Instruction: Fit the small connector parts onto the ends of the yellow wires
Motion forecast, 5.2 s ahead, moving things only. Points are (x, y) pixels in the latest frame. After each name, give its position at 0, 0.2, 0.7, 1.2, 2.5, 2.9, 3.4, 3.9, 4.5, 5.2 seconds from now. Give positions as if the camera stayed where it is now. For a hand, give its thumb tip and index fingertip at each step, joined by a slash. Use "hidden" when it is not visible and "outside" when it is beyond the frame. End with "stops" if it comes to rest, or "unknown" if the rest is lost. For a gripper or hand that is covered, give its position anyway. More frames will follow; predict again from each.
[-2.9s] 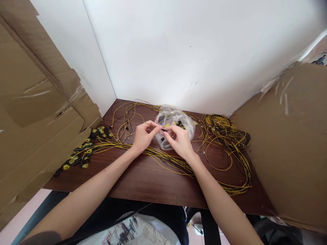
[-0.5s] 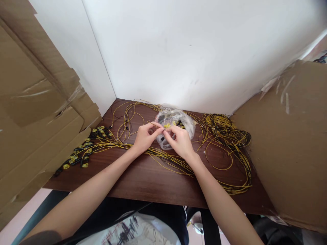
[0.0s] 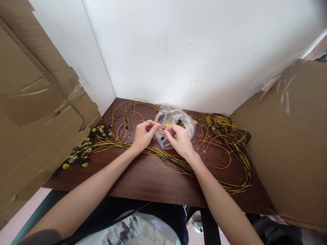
small black connector sleeve: (165, 129) (165, 129) (164, 129) (166, 128) (165, 129) (165, 131) (164, 130) (156, 133) (148, 123) (150, 125)
single yellow wire: (159, 125) (158, 125) (159, 127) (159, 126) (160, 127) (157, 129) (155, 127) (149, 132) (142, 124) (142, 126)
single thin black wire: hidden hidden hidden hidden hidden hidden (198, 140) (192, 141) (190, 141) (187, 140)
left hand: (160, 125)/(161, 129) (159, 124)/(160, 128) (163, 128)/(162, 131) (161, 125)/(161, 129) (163, 128)/(162, 128) (162, 129)/(164, 133) (158, 127)/(160, 133) (154, 131)/(153, 142) (146, 120)/(146, 133) (150, 129)/(150, 125)
right hand: (165, 132)/(165, 134) (166, 131)/(165, 134) (165, 133)/(164, 133) (167, 132)/(166, 132) (167, 132)/(166, 132) (166, 133)/(165, 133) (168, 132)/(166, 132) (157, 136)/(154, 137) (153, 125)/(152, 125) (153, 129)/(153, 131)

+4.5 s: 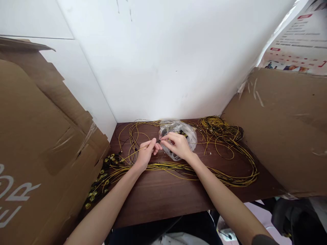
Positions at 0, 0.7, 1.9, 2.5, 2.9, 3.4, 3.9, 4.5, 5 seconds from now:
left hand: (157, 139)/(158, 150) (162, 145)/(160, 141) (162, 148)/(162, 145) stops
right hand: (163, 141)/(162, 141) (164, 145)/(163, 147) (164, 146)/(164, 149) stops

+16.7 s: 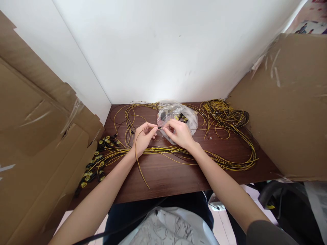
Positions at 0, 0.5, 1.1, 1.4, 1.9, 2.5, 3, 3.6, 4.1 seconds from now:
small black connector sleeve: (159, 127) (160, 130) (151, 122) (142, 120) (140, 120) (161, 129) (171, 142) (164, 132) (154, 125)
single yellow wire: (153, 127) (154, 128) (159, 122) (158, 115) (157, 109) (171, 141) (191, 138) (187, 132) (185, 152)
single thin black wire: (194, 129) (193, 130) (201, 128) hidden hidden hidden hidden (173, 114) (195, 129)
left hand: (160, 128)/(158, 128) (161, 131)/(159, 130) (151, 122)/(149, 123) (143, 119)/(141, 122) (140, 117)/(139, 123) (161, 130)/(161, 131) (173, 145)/(173, 147) (165, 133)/(163, 134) (155, 123)/(153, 125)
right hand: (165, 129)/(166, 131) (163, 130)/(164, 132) (168, 125)/(171, 128) (184, 114)/(183, 116) (181, 116)/(180, 125) (172, 123)/(166, 119) (172, 127)/(162, 114) (213, 131)/(213, 129) (235, 131)/(235, 132)

